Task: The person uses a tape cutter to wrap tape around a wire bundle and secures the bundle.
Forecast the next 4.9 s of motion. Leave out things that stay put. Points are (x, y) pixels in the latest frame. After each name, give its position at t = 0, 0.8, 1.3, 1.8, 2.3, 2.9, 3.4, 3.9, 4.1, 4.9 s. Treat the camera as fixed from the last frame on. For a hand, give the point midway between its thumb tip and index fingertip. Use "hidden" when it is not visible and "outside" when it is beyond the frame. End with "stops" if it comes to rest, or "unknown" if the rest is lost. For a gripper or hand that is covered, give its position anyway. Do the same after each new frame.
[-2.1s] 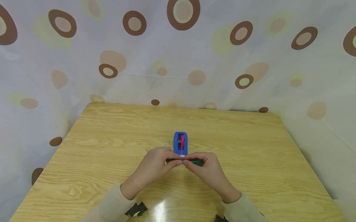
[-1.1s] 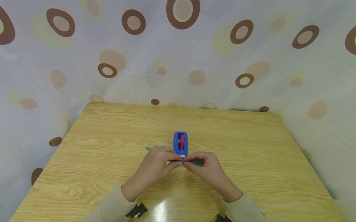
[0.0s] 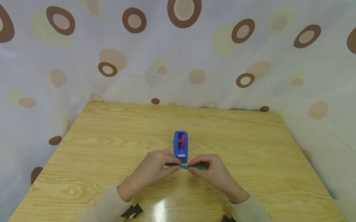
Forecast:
green wire bundle: (180, 166) (181, 174) (180, 178) (178, 188) (177, 190) (177, 192) (178, 194) (178, 198) stops
left hand: (185, 165) (182, 172) (179, 177) (176, 185) (175, 188) (174, 189) (174, 191) (174, 196) stops
right hand: (192, 165) (194, 174) (194, 177) (192, 186) unknown

